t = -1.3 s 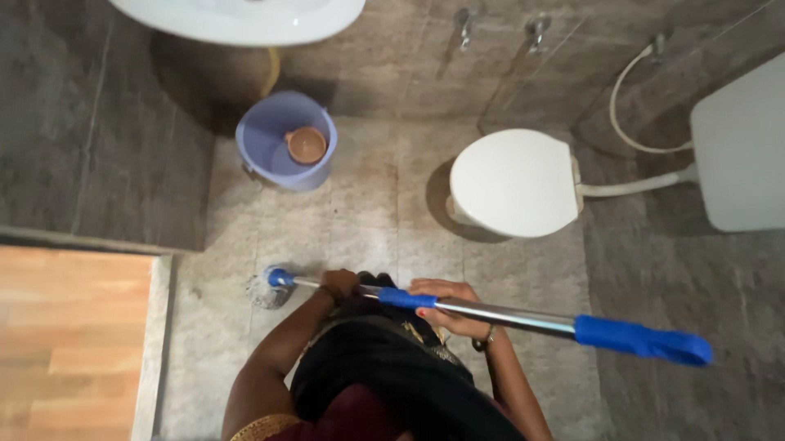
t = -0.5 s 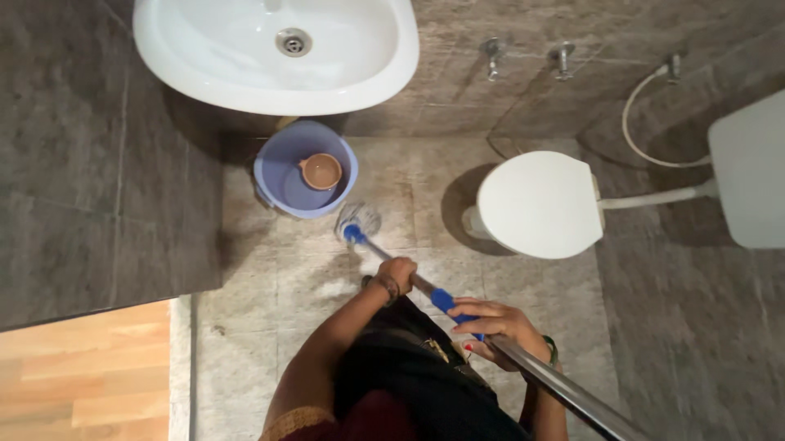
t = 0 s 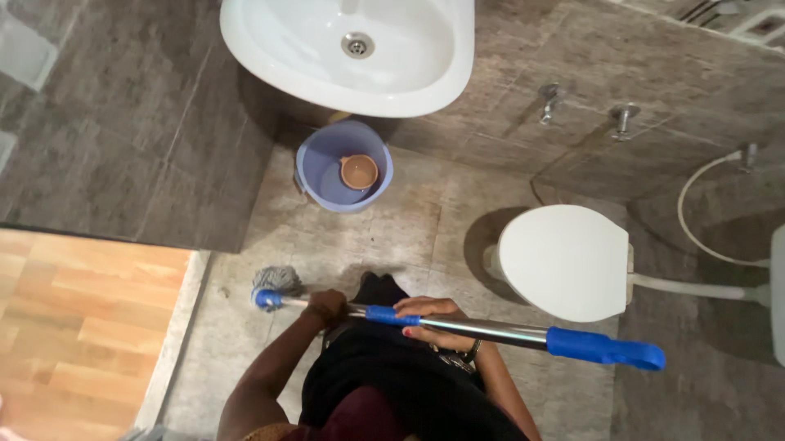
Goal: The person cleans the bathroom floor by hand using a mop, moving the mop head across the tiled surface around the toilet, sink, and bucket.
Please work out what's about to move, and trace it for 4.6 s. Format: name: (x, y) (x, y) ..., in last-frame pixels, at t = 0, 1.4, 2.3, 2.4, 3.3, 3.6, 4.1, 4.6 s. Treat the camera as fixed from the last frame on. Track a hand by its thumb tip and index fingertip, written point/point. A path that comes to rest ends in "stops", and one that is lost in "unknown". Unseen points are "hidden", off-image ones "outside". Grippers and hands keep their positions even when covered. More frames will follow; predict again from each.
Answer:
mop with steel and blue handle: (388, 316) (406, 316) (367, 285) (366, 296) (381, 320) (390, 299) (409, 339) (514, 372)
left hand: (355, 308)/(348, 305) (362, 308)/(360, 305) (342, 257)/(343, 250) (342, 278)/(342, 268) (344, 319)/(344, 313) (355, 279)/(356, 273) (371, 318)/(371, 312) (460, 337)/(466, 331)
right hand: (407, 336)/(399, 319) (429, 338)/(420, 319) (368, 333)/(361, 325) (371, 340)/(363, 333) (388, 347)/(378, 336) (399, 348)/(390, 335) (432, 383)/(418, 363) (544, 415)/(543, 399)

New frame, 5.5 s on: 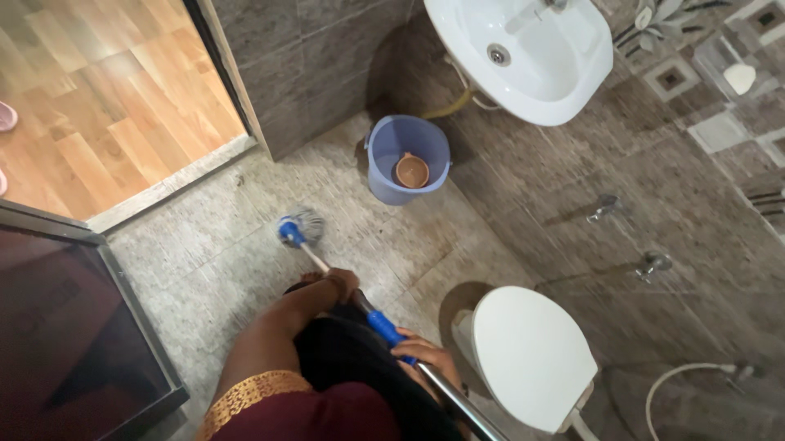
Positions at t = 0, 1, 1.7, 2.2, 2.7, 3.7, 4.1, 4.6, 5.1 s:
mop with steel and blue handle: (384, 328) (375, 294) (401, 304) (389, 285) (321, 277) (362, 288) (303, 265) (373, 311) (430, 383)
left hand: (350, 303)/(352, 293) (336, 285)/(333, 283) (355, 288)/(358, 282) (356, 271)/(360, 268) (289, 271)/(291, 267) (336, 274)/(337, 270) (270, 256)/(273, 254) (346, 281)/(349, 277) (412, 338)/(415, 337)
right hand: (401, 363)/(398, 353) (392, 308)/(388, 298) (417, 317)/(419, 301) (393, 303)/(392, 292) (327, 292)/(322, 279) (351, 302)/(352, 284) (305, 276)/(307, 258) (374, 329)/(385, 311) (425, 391)/(455, 362)

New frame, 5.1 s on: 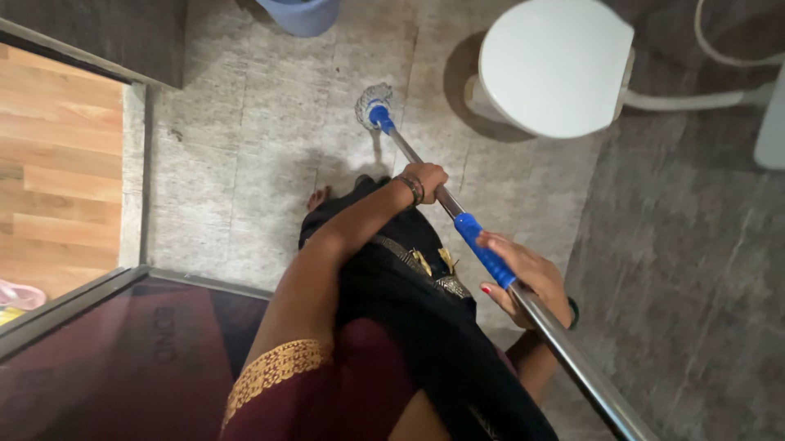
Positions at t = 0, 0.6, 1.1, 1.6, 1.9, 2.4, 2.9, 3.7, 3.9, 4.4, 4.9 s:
mop with steel and blue handle: (475, 236) (408, 228) (497, 228) (374, 232) (328, 237) (397, 237) (311, 241) (352, 229) (407, 230) (424, 229) (376, 227)
left hand: (432, 192)/(435, 189) (354, 212)/(351, 205) (441, 198)/(444, 192) (343, 224)/(337, 216) (298, 237)/(289, 229) (367, 207)/(368, 202) (309, 215)/(306, 207) (313, 218)/(313, 212) (366, 204)/(370, 200) (389, 207)/(391, 200) (334, 221)/(333, 214)
right hand: (476, 284)/(487, 241) (453, 260)/(448, 234) (538, 284)/(533, 266) (401, 277)/(389, 265) (350, 269)/(337, 254) (391, 300)/(385, 278) (288, 310)/(273, 291) (355, 277)/(348, 253) (410, 285)/(406, 257) (439, 289)/(431, 266) (403, 262)/(394, 241)

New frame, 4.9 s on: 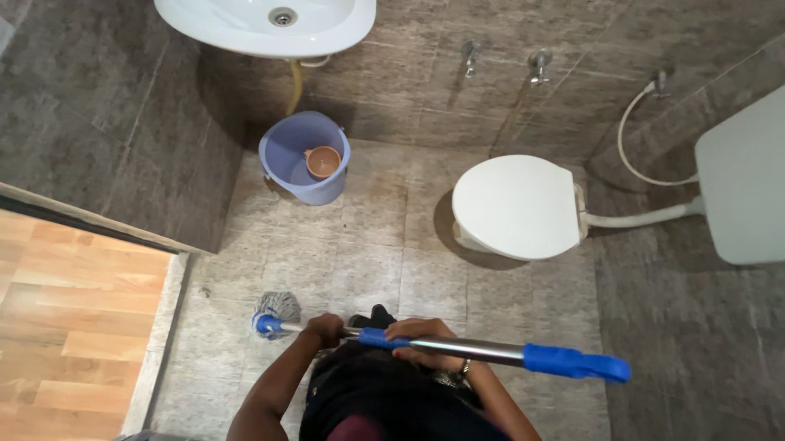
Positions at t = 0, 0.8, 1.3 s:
mop with steel and blue handle: (378, 338) (504, 339) (423, 340)
left hand: (344, 340)/(343, 334) (462, 325)/(467, 320) (382, 336)/(384, 330)
right hand: (396, 360)/(388, 342) (518, 373)/(517, 357) (449, 365)/(443, 349)

